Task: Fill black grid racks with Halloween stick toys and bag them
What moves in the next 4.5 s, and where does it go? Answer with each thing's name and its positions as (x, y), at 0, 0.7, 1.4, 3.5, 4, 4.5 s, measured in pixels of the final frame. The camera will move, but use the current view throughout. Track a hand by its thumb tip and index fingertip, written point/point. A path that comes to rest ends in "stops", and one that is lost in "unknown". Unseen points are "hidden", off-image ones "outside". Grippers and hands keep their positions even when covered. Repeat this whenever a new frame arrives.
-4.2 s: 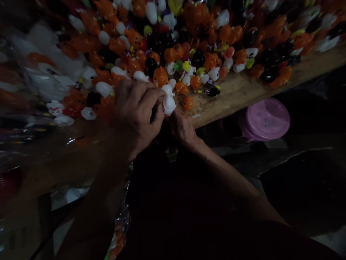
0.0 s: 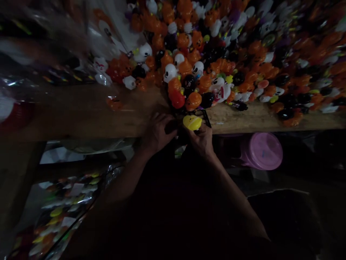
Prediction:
yellow stick toy: (192, 123) (204, 119) (175, 119) (181, 122) stops
orange and white stick toy: hidden hidden hidden (234, 96) (231, 104) (210, 116)
right hand: (183, 124)/(183, 125) (186, 124)/(185, 126) (173, 125)/(175, 128) (231, 96)/(235, 88) (231, 109)/(234, 98) (230, 121)/(228, 112)

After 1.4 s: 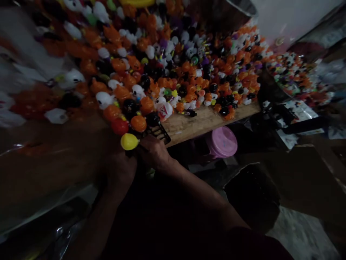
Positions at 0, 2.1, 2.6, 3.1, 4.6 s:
orange and white stick toy: hidden (187, 102) (184, 110) (169, 125) (150, 130)
right hand: (129, 148)/(133, 149) (178, 107)/(179, 99) (179, 119)/(179, 108) (186, 127)/(181, 120) (144, 138)/(146, 143)

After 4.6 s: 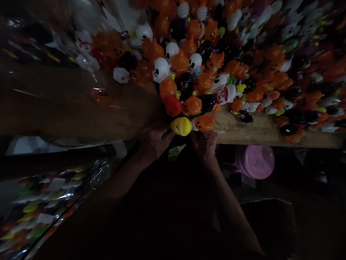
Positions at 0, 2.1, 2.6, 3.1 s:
orange and white stick toy: (204, 122) (180, 122) stops
orange pumpkin stick toy: hidden (203, 150) (150, 88) (97, 27)
left hand: (177, 127)/(175, 129) (155, 165)/(158, 150) unknown
right hand: (189, 126)/(188, 131) (212, 153)/(202, 150) outside/(210, 6) outside

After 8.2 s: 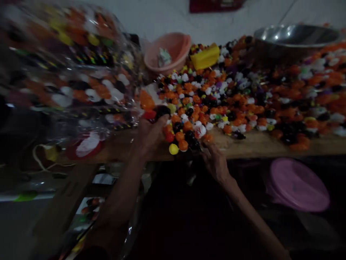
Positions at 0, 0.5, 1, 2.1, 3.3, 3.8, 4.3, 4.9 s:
orange pumpkin stick toy: (147, 102) (156, 118) (220, 144) (205, 143) (202, 141) (207, 128) stops
black and green stick toy: (163, 113) (173, 110) (183, 107) (196, 119) hidden (187, 169) (196, 153) (193, 148)
right hand: (200, 153)/(198, 147) (162, 121)/(167, 109) (224, 145)/(222, 142) (199, 148)/(198, 149) (197, 149)/(199, 147) (187, 176)/(186, 179) (191, 165)/(183, 170) (187, 152)/(186, 153)

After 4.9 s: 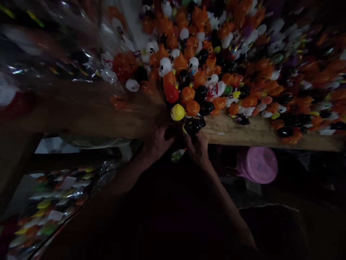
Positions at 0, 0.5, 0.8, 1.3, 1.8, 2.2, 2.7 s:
black and green stick toy: (192, 126) (188, 133) (193, 137) (194, 145) (192, 136) (186, 127) (189, 132)
right hand: (183, 131)/(181, 131) (187, 135)/(181, 127) (189, 137)/(183, 129) (187, 140)/(181, 129) (187, 135)/(180, 129) (180, 133)/(181, 133) (184, 133)/(183, 133)

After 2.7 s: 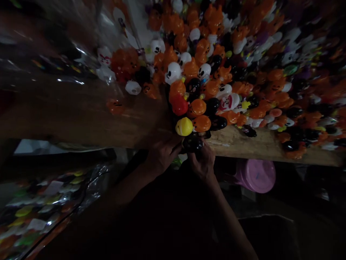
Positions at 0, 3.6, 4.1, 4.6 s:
white ghost stick toy: hidden outside (223, 138) (219, 138)
left hand: (178, 142)/(183, 139) (177, 146)/(181, 140) (173, 143)/(169, 137) (176, 144)/(175, 138)
right hand: (188, 147)/(186, 146) outside/(285, 18) (220, 143)/(226, 130) (232, 147)/(229, 140)

